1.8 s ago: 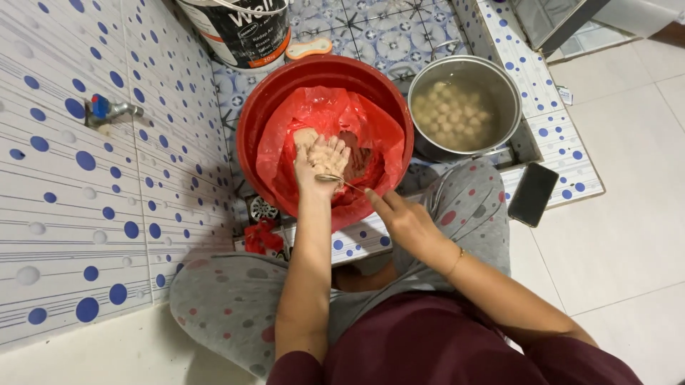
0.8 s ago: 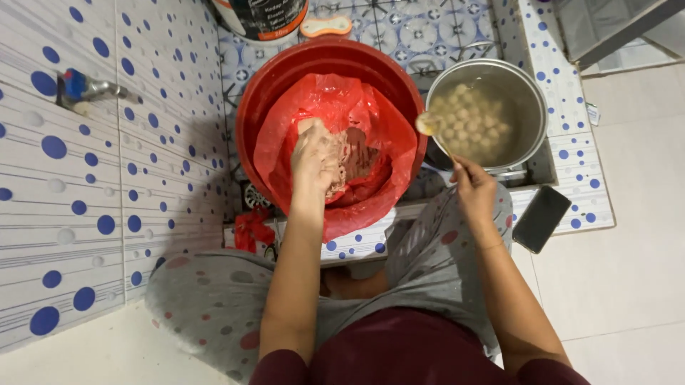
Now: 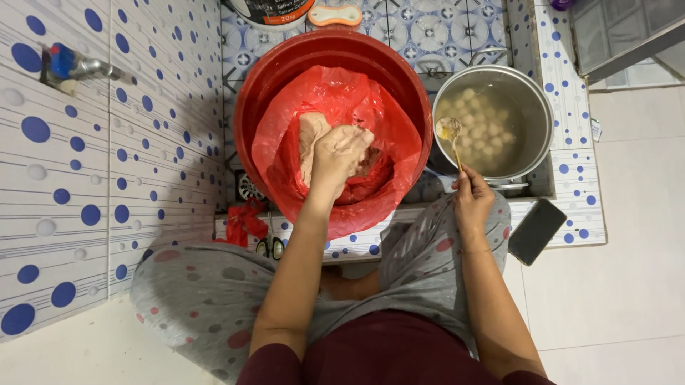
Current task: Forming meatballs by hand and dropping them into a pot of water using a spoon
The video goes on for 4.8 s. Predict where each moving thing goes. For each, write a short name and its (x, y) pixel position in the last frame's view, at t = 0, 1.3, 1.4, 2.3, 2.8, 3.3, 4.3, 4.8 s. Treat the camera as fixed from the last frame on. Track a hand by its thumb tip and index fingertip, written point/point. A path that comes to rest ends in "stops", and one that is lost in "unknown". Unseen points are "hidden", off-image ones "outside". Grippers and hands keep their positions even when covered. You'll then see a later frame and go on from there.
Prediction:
gold metal spoon: (455, 148) (454, 147) (454, 147) (453, 147) (457, 144) (421, 132) (372, 150) (401, 175)
handful of pale meat paste: (348, 148) (348, 149) (348, 147) (348, 148) (357, 148) (355, 150) (345, 157) (343, 171)
pale meatball: hidden hidden hidden hidden hidden hidden (348, 150) (382, 159)
left hand: (371, 134)/(364, 134) (381, 153)/(365, 160) (394, 154)/(369, 155) (386, 154)/(369, 154) (388, 156)/(376, 141) (377, 145)/(373, 150) (377, 154)/(367, 160) (356, 173)/(355, 170)
right hand: (464, 173)/(460, 164) (464, 172)/(461, 164) (464, 172)/(461, 164) (462, 172)/(459, 164) (467, 173)/(463, 165) (450, 169)/(443, 157) (411, 186)/(396, 171) (428, 190)/(422, 186)

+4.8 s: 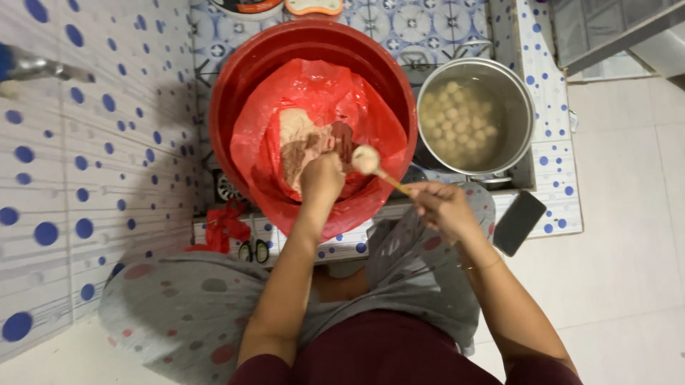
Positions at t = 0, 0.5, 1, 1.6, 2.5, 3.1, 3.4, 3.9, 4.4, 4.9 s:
gold metal spoon: (385, 176) (499, 132) (501, 125) (456, 139) (455, 134) (456, 130) (457, 132) (460, 137) stops
handful of pale meat paste: (325, 171) (323, 166) (317, 165) (325, 163) (323, 167) (325, 173) (330, 180) (331, 185) (320, 158) (300, 143)
pale meatball: (365, 160) (485, 123) hidden hidden hidden hidden hidden hidden hidden hidden
left hand: (339, 174)/(338, 170) (329, 170)/(331, 168) (326, 166)/(328, 161) (335, 170)/(335, 170) (338, 173)/(328, 167) (339, 185)/(323, 171) (350, 197)/(338, 184) (346, 192)/(326, 196) (335, 150)/(331, 122) (264, 107)/(309, 112)
right hand: (412, 191)/(406, 187) (509, 145)/(504, 142) (515, 143)/(511, 136) (470, 166)/(464, 160) (467, 161)/(461, 154) (467, 159)/(462, 151) (471, 160)/(465, 153) stops

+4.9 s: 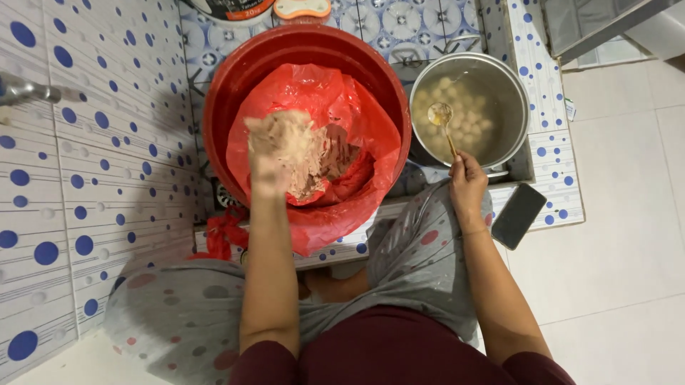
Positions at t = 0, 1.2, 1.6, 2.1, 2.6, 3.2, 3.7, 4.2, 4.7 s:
gold metal spoon: (446, 130) (449, 131) (451, 132) (451, 133) (451, 132) (457, 131) (436, 121) (361, 128) (341, 139)
handful of pale meat paste: (285, 144) (315, 156) (319, 158) (318, 158) (319, 158) (323, 157) (323, 161) (329, 164) (329, 169)
left hand: (246, 110)/(292, 112) (320, 124)/(320, 129) (339, 143)/(328, 145) (333, 134)/(331, 131) (343, 140)/(332, 144) (347, 148)/(339, 141) (335, 131)/(333, 140) (351, 148)/(340, 141) (345, 141)/(337, 144)
right hand: (460, 157)/(455, 150) (464, 158)/(458, 152) (465, 158)/(458, 152) (466, 158)/(459, 152) (464, 158)/(457, 152) (469, 160)/(462, 153) (457, 151)/(450, 142) (407, 164)/(395, 153) (382, 167)/(368, 159)

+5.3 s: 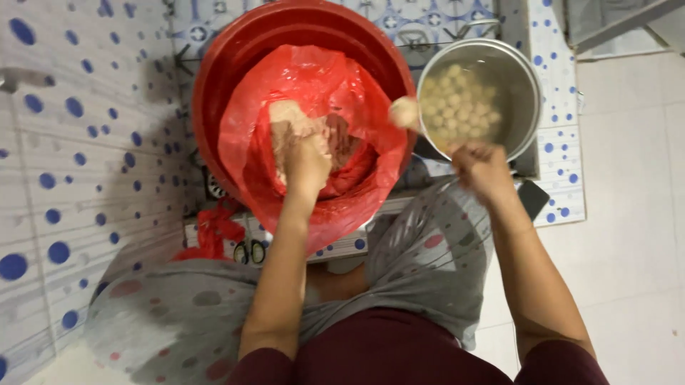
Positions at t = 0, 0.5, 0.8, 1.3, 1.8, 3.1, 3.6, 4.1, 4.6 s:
gold metal spoon: (425, 132) (500, 102) (495, 83) (378, 163) (378, 176) (369, 179) (405, 149) (412, 140) (412, 138)
handful of pale meat paste: (312, 156) (314, 155) (319, 155) (326, 154) (316, 156) (334, 157) (296, 148) (317, 161) (320, 162)
left hand: (326, 152)/(326, 145) (324, 152)/(322, 154) (328, 146)/(326, 150) (343, 148)/(335, 113) (339, 144)/(327, 124) (365, 145)/(349, 134) (311, 133)/(296, 139) (329, 140)/(326, 128) (356, 149)/(336, 152)
right hand: (455, 153)/(452, 162) (509, 112)/(506, 109) (509, 110)/(503, 104) (411, 196)/(400, 186) (412, 207)/(400, 199) (396, 204)/(385, 194) (425, 174)/(418, 168) (428, 167)/(421, 161) (427, 167)/(421, 161)

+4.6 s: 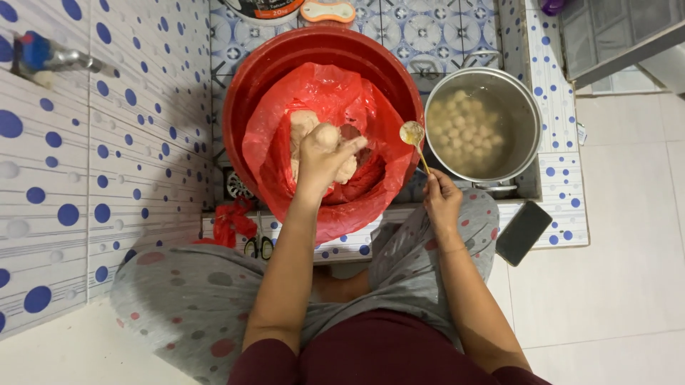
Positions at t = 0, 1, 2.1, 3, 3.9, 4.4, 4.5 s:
gold metal spoon: (418, 149) (418, 148) (419, 148) (411, 136) (373, 168) (484, 129) (495, 121)
pale meatball: hidden hidden hidden hidden (354, 153) (469, 115) (482, 112)
left hand: (368, 144)/(350, 146) (338, 125)/(343, 148) (360, 136)/(355, 133) (374, 144)/(360, 130) (348, 161)/(350, 160) (341, 156)/(341, 157) (342, 158)/(340, 160)
right hand: (431, 175)/(427, 170) (432, 175)/(426, 168) (433, 174)/(427, 169) (435, 168)/(428, 161) (399, 186)/(389, 184) (496, 143)/(492, 142) (506, 133)/(502, 132)

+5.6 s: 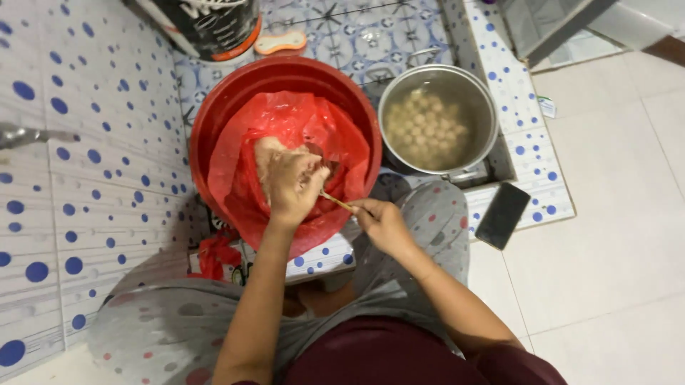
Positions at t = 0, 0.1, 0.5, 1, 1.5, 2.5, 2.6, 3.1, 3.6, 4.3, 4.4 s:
gold metal spoon: (334, 200) (343, 200) (374, 187) (382, 171) (380, 168) (374, 163) (375, 163) (376, 162) (374, 155) (293, 170) (293, 173)
handful of pale meat paste: (302, 171) (311, 174) (296, 177) (308, 176) (292, 181) (284, 190) (284, 190) (281, 190) (285, 185) (289, 205) (288, 205)
left hand: (330, 169)/(320, 158) (341, 172)/(330, 157) (291, 161)/(286, 165) (329, 149)/(318, 171) (264, 168)/(291, 161) (302, 176)/(292, 176) (300, 176)/(292, 178) (302, 176)/(293, 162) (292, 172)/(293, 168) (309, 177)/(300, 184) (308, 174)/(297, 185)
right hand: (354, 209)/(346, 204) (360, 205)/(350, 200) (398, 202)/(389, 197) (402, 190)/(395, 184) (400, 189)/(393, 183) (392, 184)/(387, 179) (393, 184)/(387, 179) (394, 184)/(388, 179) (395, 179)/(389, 174) (335, 197)/(320, 189) (334, 201)/(320, 192)

